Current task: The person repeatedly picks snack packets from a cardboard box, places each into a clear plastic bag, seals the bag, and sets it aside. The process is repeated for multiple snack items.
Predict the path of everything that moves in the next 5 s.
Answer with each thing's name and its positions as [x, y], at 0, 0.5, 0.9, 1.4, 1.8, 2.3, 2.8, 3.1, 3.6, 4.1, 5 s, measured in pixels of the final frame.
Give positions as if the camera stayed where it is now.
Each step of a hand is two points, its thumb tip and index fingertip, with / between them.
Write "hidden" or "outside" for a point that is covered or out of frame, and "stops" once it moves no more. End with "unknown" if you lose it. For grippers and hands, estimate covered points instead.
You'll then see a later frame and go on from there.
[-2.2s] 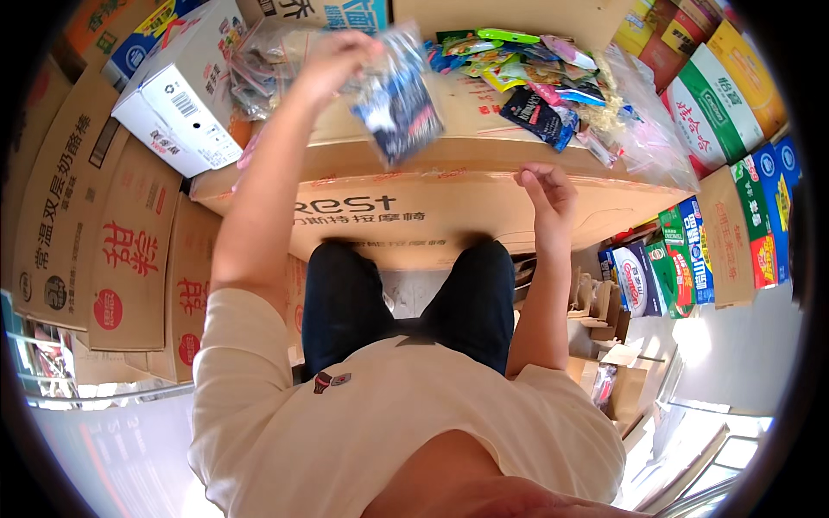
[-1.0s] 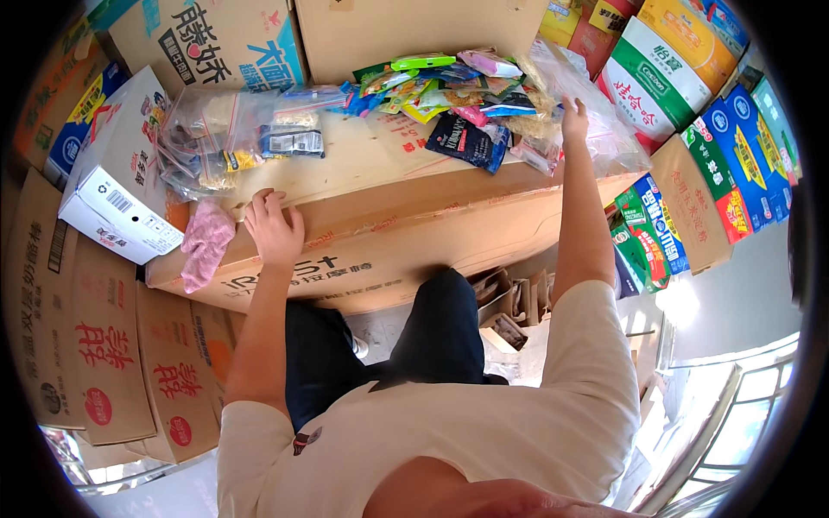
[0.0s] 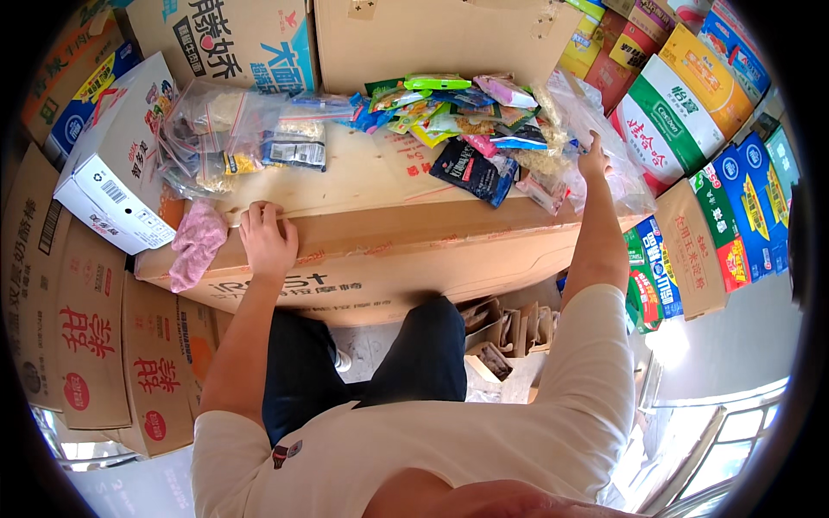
clear zip bag: hidden [594, 143] [589, 123] [439, 171] [343, 200] [299, 230] [320, 258] [332, 250] [329, 246] [307, 242] [289, 249]
lime green snack packet: [437, 83] [437, 83] [437, 83] [437, 83] [437, 83] [437, 83] [437, 83] [437, 83] [437, 83] [437, 83] [429, 68]
left hand: [284, 222]/[280, 212] [282, 222]/[278, 212] [284, 222]/[279, 209] [379, 262]/[348, 208] [339, 244]/[331, 239] [316, 249]/[314, 248] [305, 250]/[292, 253] [309, 269]/[306, 263] [306, 273]/[311, 258] [275, 276]/[272, 268] [244, 269]/[251, 244]
right hand: [579, 152]/[591, 132] [599, 151]/[605, 134] [612, 93]/[616, 89] [462, 119]/[472, 110] [397, 132]/[406, 124] [294, 252]/[315, 236] [339, 239]/[335, 229] [357, 236]/[347, 217] [350, 237]/[345, 214] [361, 157]/[360, 136] [461, 52]/[460, 49]

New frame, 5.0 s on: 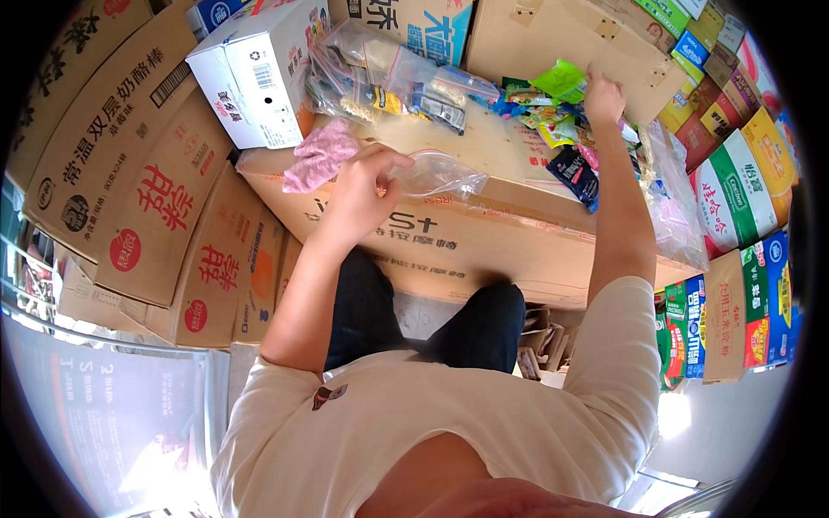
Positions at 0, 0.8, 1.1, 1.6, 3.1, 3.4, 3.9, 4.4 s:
clear zip bag: [443, 177] [483, 193] [469, 187] [449, 190] [473, 180] [457, 176] [447, 184] [460, 187]
lime green snack packet: [561, 82] [507, 119] [508, 142] [501, 152] [488, 164] [475, 145] [459, 137] [476, 150]
left hand: [391, 182]/[409, 162] [443, 175]/[450, 152] [451, 174]/[453, 149] [430, 163]/[446, 142] [461, 172]/[461, 147] [442, 147]/[436, 134] [430, 144]/[424, 133] [442, 162]/[433, 131]
right hand: [590, 77]/[589, 74] [556, 95]/[563, 94] [562, 129]/[561, 121] [540, 141]/[543, 122] [488, 180]/[498, 159] [514, 162]/[537, 119] [503, 167]/[504, 166] [532, 156]/[535, 155]

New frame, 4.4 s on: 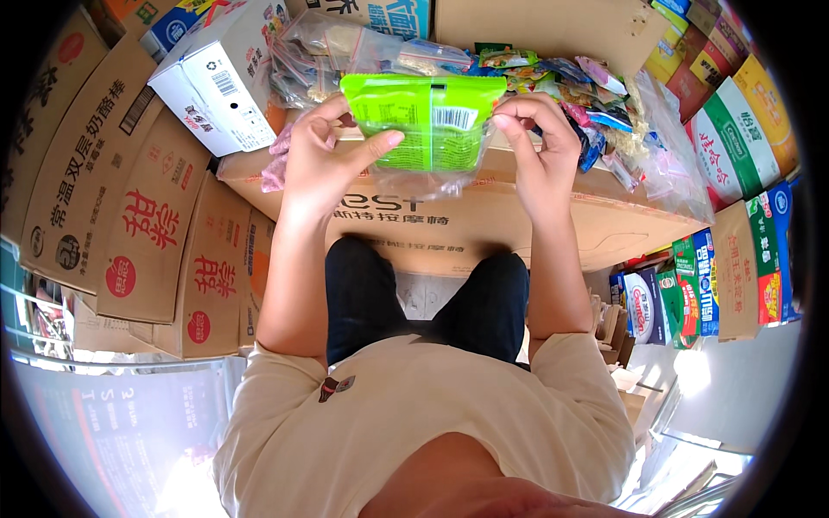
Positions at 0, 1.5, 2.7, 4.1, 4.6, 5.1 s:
clear zip bag: [427, 162] [431, 142] [428, 106] [434, 118] [440, 122] [460, 164]
lime green snack packet: [422, 120] [429, 112] [427, 112] [435, 135] [439, 137] [460, 177]
left hand: [404, 139]/[392, 108] [390, 122]/[382, 86] [427, 79]/[430, 57] [421, 79]/[408, 53] [456, 90]/[451, 83] [479, 124]/[470, 118]
right hand: [502, 118]/[506, 117] [502, 80]/[501, 79] [469, 92]/[472, 79] [470, 84]/[470, 80] [485, 93]/[485, 90] [494, 120]/[497, 119]

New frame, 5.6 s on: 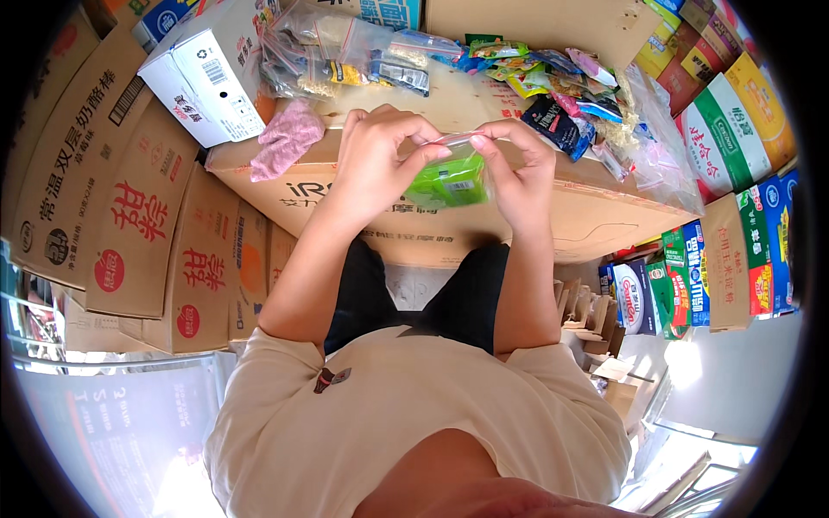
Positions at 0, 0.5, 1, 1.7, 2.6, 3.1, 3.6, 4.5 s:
clear zip bag: [448, 171] [448, 184] [441, 167] [453, 166] [456, 171] [453, 174] [443, 181] [433, 188]
lime green snack packet: [447, 181] [447, 198] [440, 175] [454, 174] [456, 179] [453, 183] [443, 193] [432, 197]
left hand: [439, 151]/[428, 150] [419, 162]/[406, 161] [405, 165]/[391, 163] [401, 165]/[397, 156] [406, 167]/[401, 163] [408, 166]/[402, 165] [408, 172]/[402, 169] [407, 177]/[400, 176]
right hand: [475, 139]/[479, 137] [474, 139]/[476, 136] [479, 135]/[481, 133] [500, 134]/[500, 134] [498, 136]/[498, 135] [489, 140]/[490, 138] [475, 145]/[476, 144] [451, 156]/[450, 154]

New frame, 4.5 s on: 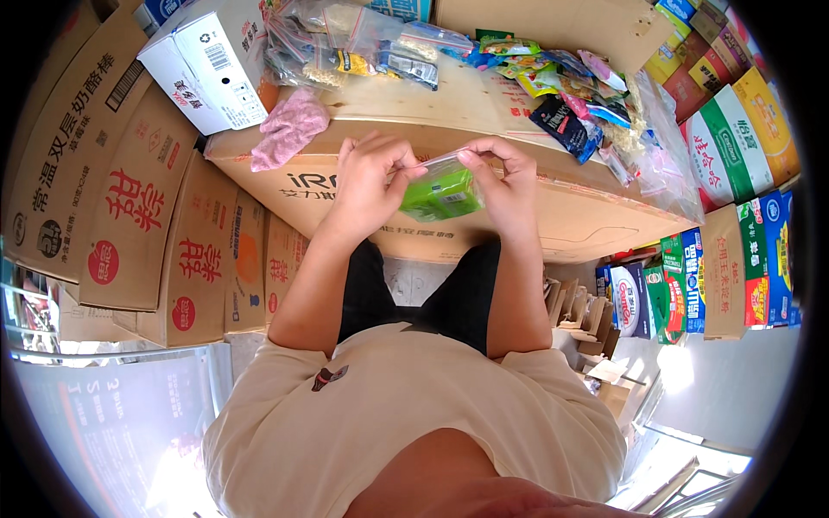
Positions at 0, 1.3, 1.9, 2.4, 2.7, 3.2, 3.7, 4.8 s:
clear zip bag: [440, 185] [421, 187] [464, 183] [422, 29] [375, 16] stops
lime green snack packet: [439, 194] [420, 198] [461, 191] [421, 39] [383, 16] stops
clear zip bag: hidden hidden hidden hidden hidden [676, 171] [669, 163] [498, 165]
left hand: [415, 173]/[408, 171] [396, 183]/[387, 179] [443, 172]/[438, 167] outside [337, 28]/[307, 13] [377, 113]/[374, 91] [372, 116]/[369, 99] [468, 142]/[466, 121]
right hand: [462, 154]/[461, 152] [464, 156]/[464, 154] [495, 152]/[495, 153] [607, 184]/[603, 184] [620, 199]/[617, 198] [653, 169]/[660, 157] [669, 154]/[668, 148] [556, 160]/[553, 125]

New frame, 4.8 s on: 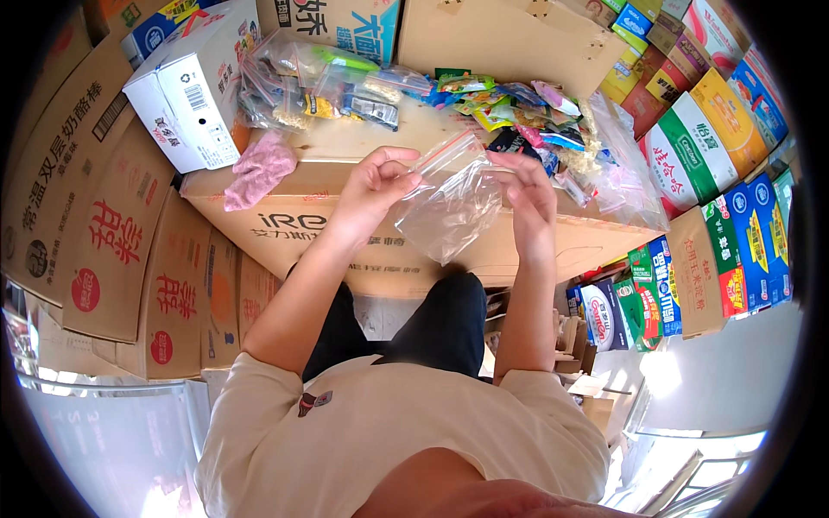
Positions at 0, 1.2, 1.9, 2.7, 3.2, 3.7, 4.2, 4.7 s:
clear zip bag: [449, 198] [417, 214] [427, 222] [422, 202] [402, 209] [365, 234] [355, 228] [382, 207]
green snack packet with orange print: [466, 84] [466, 84] [466, 84] [466, 84] [466, 84] [466, 84] [457, 77] [423, 98]
left hand: [421, 179]/[420, 159] [401, 209]/[393, 205] [405, 209]/[396, 207] [401, 214]/[398, 202] [372, 210]/[372, 207] [333, 235]/[329, 228] [317, 225]/[319, 219] [348, 195]/[348, 188]
right hand: [504, 188]/[501, 156] [444, 204]/[447, 179] [433, 223]/[434, 196] [439, 205]/[442, 194] [446, 164]/[454, 155] [485, 87]/[482, 73] [482, 77]/[480, 68] [464, 84]/[462, 72]

